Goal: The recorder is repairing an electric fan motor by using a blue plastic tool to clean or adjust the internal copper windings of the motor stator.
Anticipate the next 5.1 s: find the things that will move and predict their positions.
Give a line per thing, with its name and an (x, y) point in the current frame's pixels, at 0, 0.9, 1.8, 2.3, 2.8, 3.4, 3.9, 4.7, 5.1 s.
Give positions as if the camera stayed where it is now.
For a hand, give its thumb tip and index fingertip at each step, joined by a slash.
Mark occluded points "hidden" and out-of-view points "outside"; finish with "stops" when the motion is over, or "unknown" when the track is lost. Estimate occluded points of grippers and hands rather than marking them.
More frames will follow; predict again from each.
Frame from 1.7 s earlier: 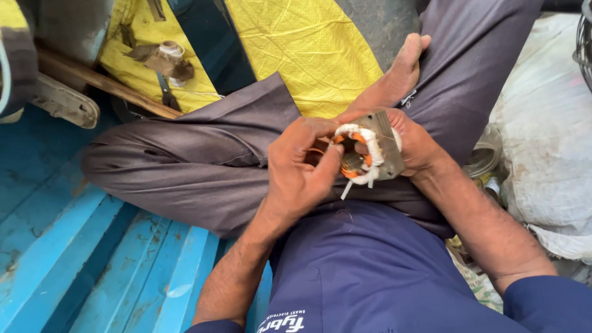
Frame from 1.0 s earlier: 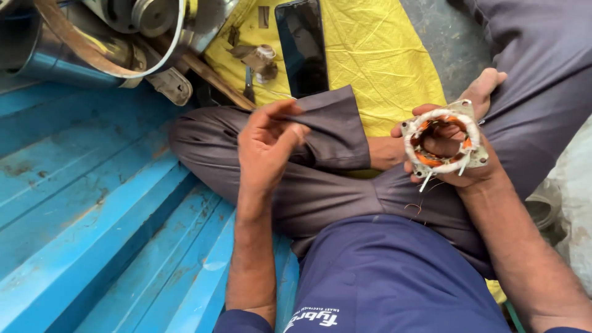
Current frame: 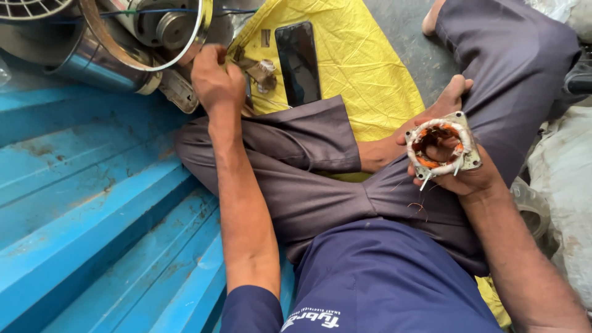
fan motor stator with copper windings: (441, 146) (440, 140) (426, 157) (409, 156) (404, 156) (394, 156) (397, 153) stops
blue-handled screwdriver: hidden (330, 134) (254, 113) (325, 151) (349, 157) (346, 159) (342, 151) (354, 155) (355, 145)
left hand: (227, 68)/(223, 53) (346, 172)/(333, 155) (279, 106)/(268, 108) (343, 152)/(339, 141) (365, 159)/(364, 139) (360, 161)/(361, 141) (360, 149)/(355, 136) (369, 152)/(362, 135) (369, 143)/(362, 127)
right hand: (458, 131)/(416, 120) (442, 138)/(416, 118) (420, 160)/(407, 129) (409, 154)/(390, 131) (398, 154)/(381, 133) (400, 155)/(380, 133) (396, 150)/(383, 131) stops

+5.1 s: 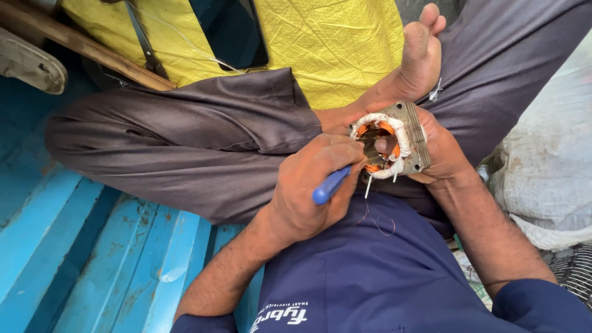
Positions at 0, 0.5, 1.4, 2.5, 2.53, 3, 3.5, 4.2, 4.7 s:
fan motor stator with copper windings: (387, 142) (383, 148) (381, 153) (388, 147) (385, 148) (403, 141) (395, 147) (397, 151) (412, 173)
blue-handled screwdriver: (343, 172) (348, 173) (337, 180) (335, 181) (333, 179) (314, 186) (369, 191) (369, 199) (353, 203)
left hand: (361, 162)/(355, 151) (365, 169)/(363, 159) (356, 161)/(348, 165) (365, 162)/(355, 166) (363, 161)/(352, 166) (351, 172)/(336, 175) (394, 173)/(389, 177) (391, 183)/(388, 187) (392, 190)/(391, 186)
right hand: (389, 144)/(370, 113) (393, 136)/(371, 114) (386, 144)/(365, 117) (393, 144)/(375, 112) (392, 143)/(374, 113) (397, 147)/(387, 111) (401, 128)/(377, 114) (405, 133)/(377, 117) (416, 175)/(395, 137)

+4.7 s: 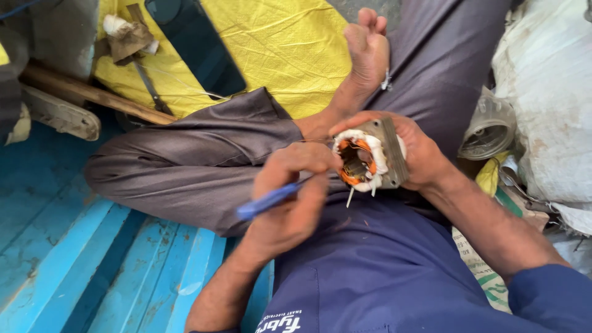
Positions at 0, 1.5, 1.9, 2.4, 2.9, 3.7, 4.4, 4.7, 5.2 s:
fan motor stator with copper windings: (367, 157) (397, 186) (398, 184) (406, 172) (400, 175) (396, 179) stops
blue-handled screwdriver: (296, 186) (352, 164) (360, 169) (280, 162) (327, 173) (338, 156) (318, 179) (328, 179) (316, 174)
left hand: (331, 169)/(324, 164) (375, 182)/(365, 156) (372, 176)/(358, 175) (279, 157)/(308, 153) (360, 172)/(358, 161) (359, 163)/(355, 153) (349, 174)/(343, 165) (352, 176)/(346, 164) (345, 170)/(338, 162)
right hand: (370, 157)/(345, 128) (389, 188)/(381, 162) (399, 174)/(381, 157) (399, 170)/(387, 147) (392, 172)/(384, 150) (387, 176)/(386, 153) (384, 177)/(382, 148) stops

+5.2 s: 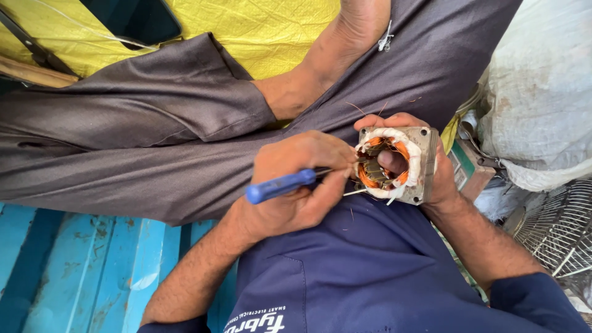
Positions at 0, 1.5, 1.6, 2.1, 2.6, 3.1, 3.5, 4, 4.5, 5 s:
blue-handled screwdriver: (308, 176) (318, 203) (323, 199) (328, 204) (318, 206) (331, 190) (350, 187) (313, 180) (311, 188) (348, 201)
left hand: (346, 169)/(339, 162) (352, 179)/(347, 174) (354, 180)/(349, 172) (356, 193)/(353, 178) (346, 191)/(342, 186) (358, 180)/(351, 173) (359, 187)/(360, 169) (346, 169)/(334, 169) (346, 176)/(334, 174) (363, 195)/(357, 186)
right hand: (382, 161)/(382, 127) (380, 161)/(382, 126) (382, 161)/(383, 125) (382, 161)/(381, 125) (382, 162)/(380, 127) (381, 156)/(378, 124) (382, 154)/(376, 123) (380, 159)/(372, 127) (383, 158)/(372, 126) (394, 147)/(372, 123)

